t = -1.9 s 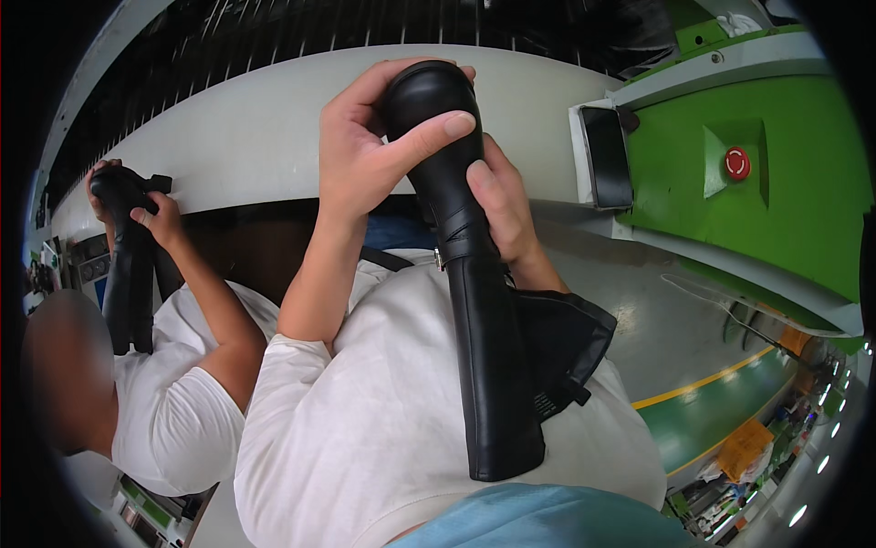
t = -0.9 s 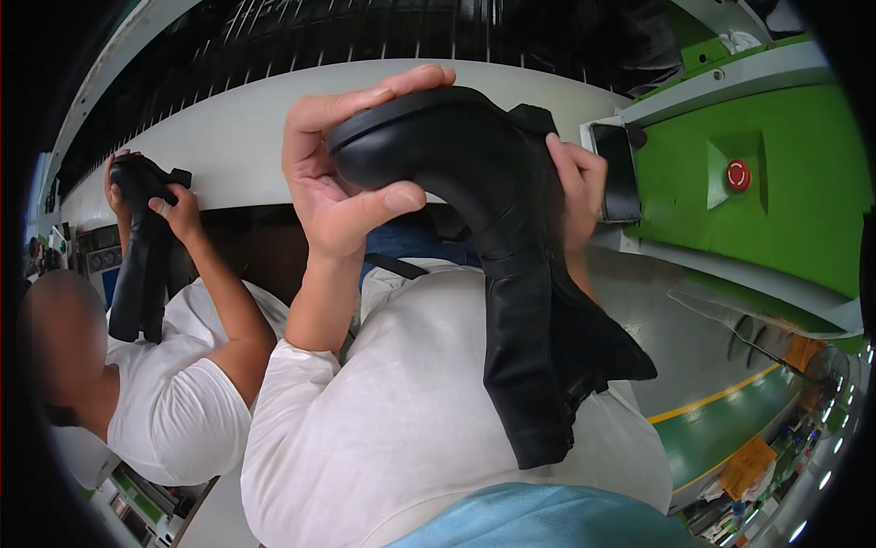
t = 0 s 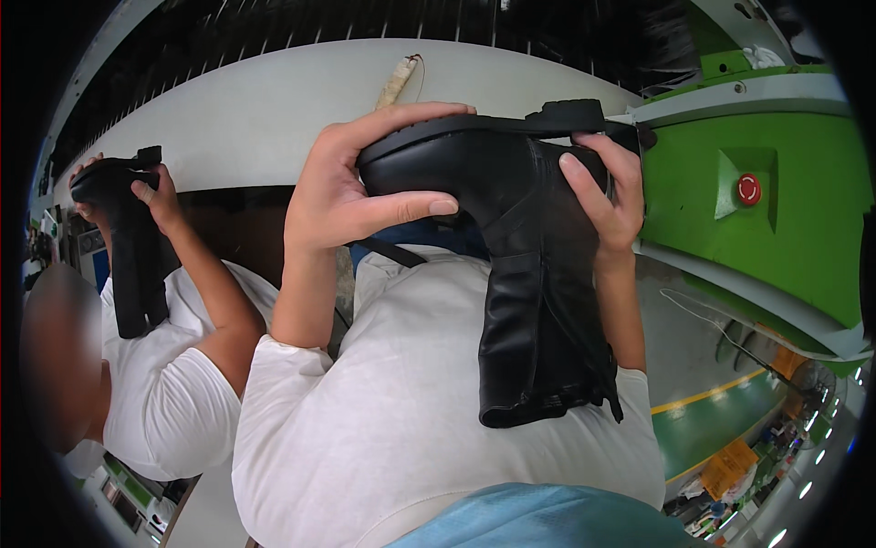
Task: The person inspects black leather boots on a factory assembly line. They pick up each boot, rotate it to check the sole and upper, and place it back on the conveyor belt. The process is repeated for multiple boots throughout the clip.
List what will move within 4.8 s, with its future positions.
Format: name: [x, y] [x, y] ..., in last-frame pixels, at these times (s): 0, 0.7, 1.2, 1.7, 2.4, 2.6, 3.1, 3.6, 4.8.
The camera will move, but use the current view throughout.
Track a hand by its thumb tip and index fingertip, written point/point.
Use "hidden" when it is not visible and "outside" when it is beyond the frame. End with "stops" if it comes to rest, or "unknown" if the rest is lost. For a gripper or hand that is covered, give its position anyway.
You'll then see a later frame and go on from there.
black leather boot with sole: [527, 233] [519, 244] [527, 244] [580, 208] [513, 142] [513, 139] [518, 136] stops
left hand: [443, 209]/[453, 114] [451, 141]/[457, 147] [472, 195]/[471, 146] [442, 256]/[469, 124] [459, 239]/[457, 195] [461, 240]/[458, 195] [463, 234]/[458, 191] [479, 231]/[468, 181] [446, 236]/[455, 195]
right hand: [554, 184]/[554, 157] [537, 205]/[526, 170] [541, 213]/[536, 169] [552, 198]/[549, 162] [520, 212]/[539, 176] [491, 236]/[504, 193] [489, 228]/[505, 187] [503, 226]/[517, 192] [462, 233]/[462, 228]

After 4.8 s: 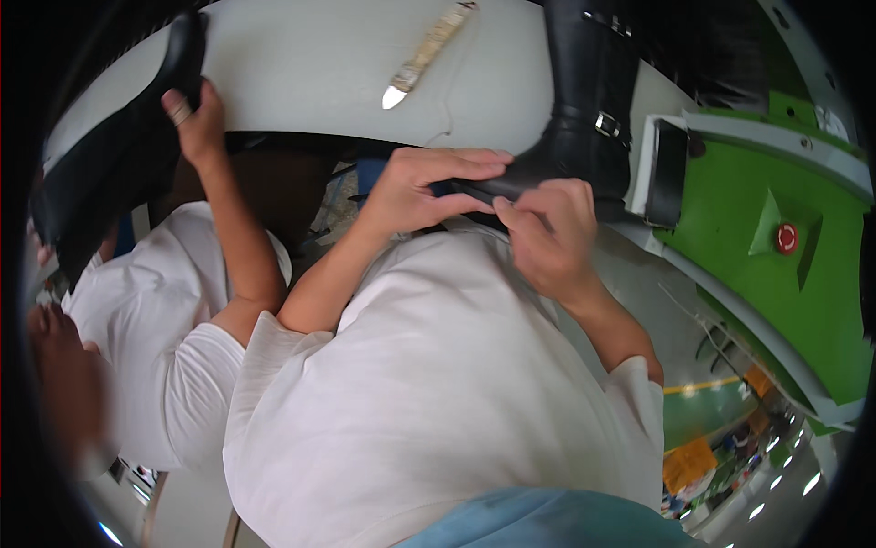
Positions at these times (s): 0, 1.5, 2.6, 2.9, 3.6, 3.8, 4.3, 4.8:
black leather boot with sole: [586, 121] [581, 96] [589, 83] [596, 97] [593, 87] [601, 84] [611, 76] [609, 91]
left hand: [481, 209]/[499, 167] [519, 185]/[512, 148] [543, 177]/[543, 146] [604, 141]/[662, 59] [575, 123]/[568, 36] [585, 110]/[561, 33] [608, 106]/[579, 30] [601, 117]/[589, 47]
right hand: [501, 210]/[504, 206] [538, 189]/[552, 137] [616, 102]/[611, 87] [632, 144]/[666, 86] [704, 144]/[667, 98] [704, 135]/[673, 95] [711, 130]/[680, 90] [696, 123]/[682, 105]

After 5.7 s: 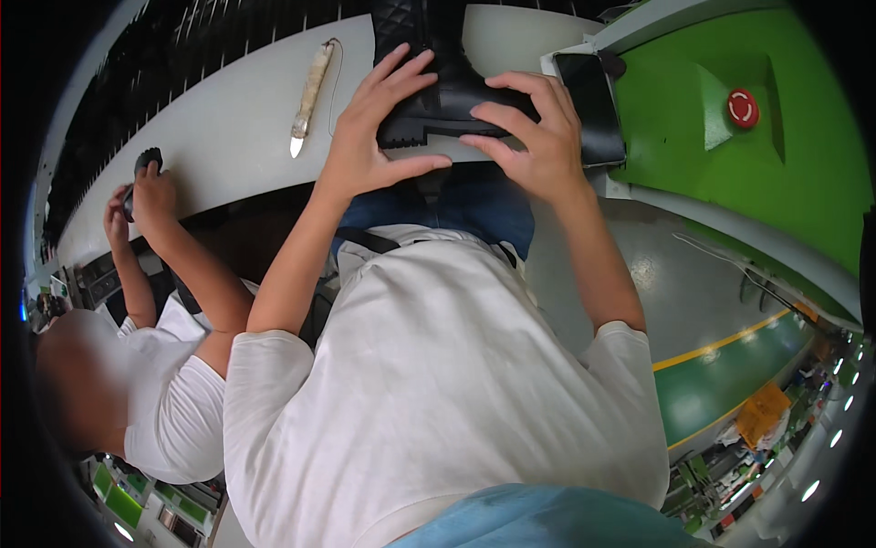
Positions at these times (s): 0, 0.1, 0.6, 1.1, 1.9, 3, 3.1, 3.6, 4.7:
black leather boot with sole: [441, 62] [436, 74] [430, 86] [439, 73] [468, 91] [454, 85] [456, 86] [466, 82] [475, 61]
left hand: [440, 148]/[436, 80] [440, 148]/[432, 78] [446, 143]/[435, 77] [443, 128]/[433, 83] [503, 132]/[499, 83] [407, 160]/[382, 116] [414, 164]/[407, 110] [451, 160]/[448, 107] [439, 154]/[431, 119]
right hand: [471, 138]/[477, 114] [470, 137]/[469, 121] [465, 132]/[474, 131] [489, 133]/[501, 99] [518, 126]/[525, 90] [477, 162]/[472, 121] [462, 158]/[455, 135] [473, 154]/[474, 144] [483, 90]/[500, 71]

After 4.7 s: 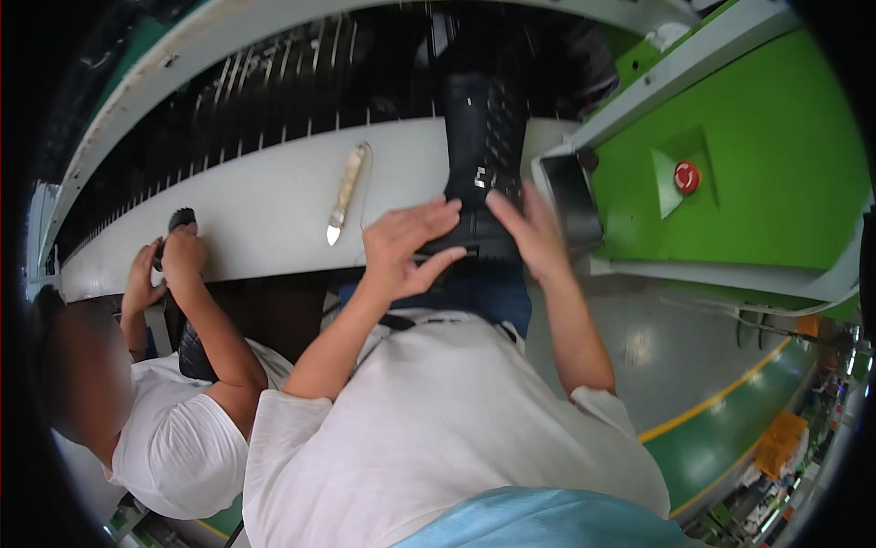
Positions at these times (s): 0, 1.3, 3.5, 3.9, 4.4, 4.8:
black leather boot with sole: [483, 171] [86, 249] hidden hidden hidden hidden
black buckled boot upper: hidden hidden hidden [473, 52] [485, 107] [517, 168]
black rubber sole: hidden hidden hidden hidden [106, 134] [385, 236]
left hand: [457, 250]/[451, 221] [142, 197]/[90, 180] unknown
right hand: [490, 195]/[501, 177] [279, 255]/[211, 213] [438, 77]/[443, 30] [455, 94]/[447, 59] [504, 86]/[498, 68] [544, 132]/[537, 107]

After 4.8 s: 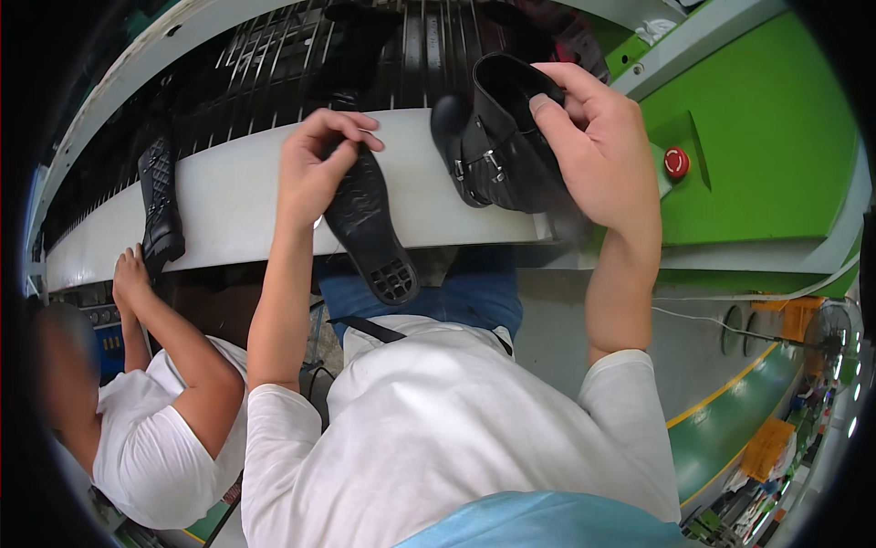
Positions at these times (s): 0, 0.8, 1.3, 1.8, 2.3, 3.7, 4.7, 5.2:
black buckled boot upper: [506, 144] [462, 186] [449, 213] [475, 224] [584, 251] [486, 137] [486, 92] [486, 92]
black buckled boot upper: [353, 58] hidden hidden hidden hidden [330, 45] [302, 69] [300, 160]
left hand: [353, 143]/[354, 136] [435, 148]/[459, 128] [430, 159]/[457, 135] [437, 159]/[465, 136] [608, 151]/[607, 123] [331, 96]/[331, 51] [276, 49]/[268, 42] [305, 122]/[298, 108]
right hand: [535, 102]/[528, 80] [482, 128]/[479, 88] [501, 212]/[496, 121] [543, 211]/[539, 148] [520, 155]/[490, 147] [448, 205]/[456, 194] [505, 192]/[551, 165] [381, 181]/[356, 138]

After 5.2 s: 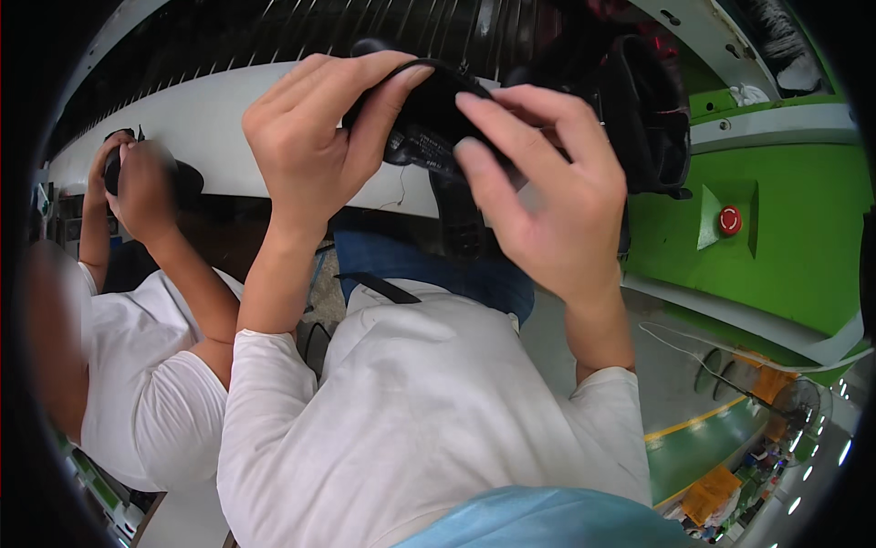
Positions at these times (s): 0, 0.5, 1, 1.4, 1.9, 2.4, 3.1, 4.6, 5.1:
black rubber sole: [458, 205] [458, 205] [458, 205] [458, 205] [458, 205] [456, 193] [774, 315] hidden hidden
black buckled boot upper: [431, 121] [446, 108] [441, 118] [440, 110] [432, 111] [447, 88] [444, 22] [422, 127] [502, 173]
left hand: [404, 70]/[403, 52] [399, 100]/[372, 29] [412, 166]/[416, 128] [402, 165]/[412, 124] [374, 163]/[392, 124] [386, 134]/[403, 105] outside unknown
right hand: [479, 161]/[472, 110] [515, 145]/[481, 80] [492, 150]/[502, 63] [474, 156]/[515, 50] [438, 187]/[513, 54] [460, 246]/[476, 192] [703, 372]/[761, 388] [521, 307]/[564, 235] [457, 203]/[473, 175]

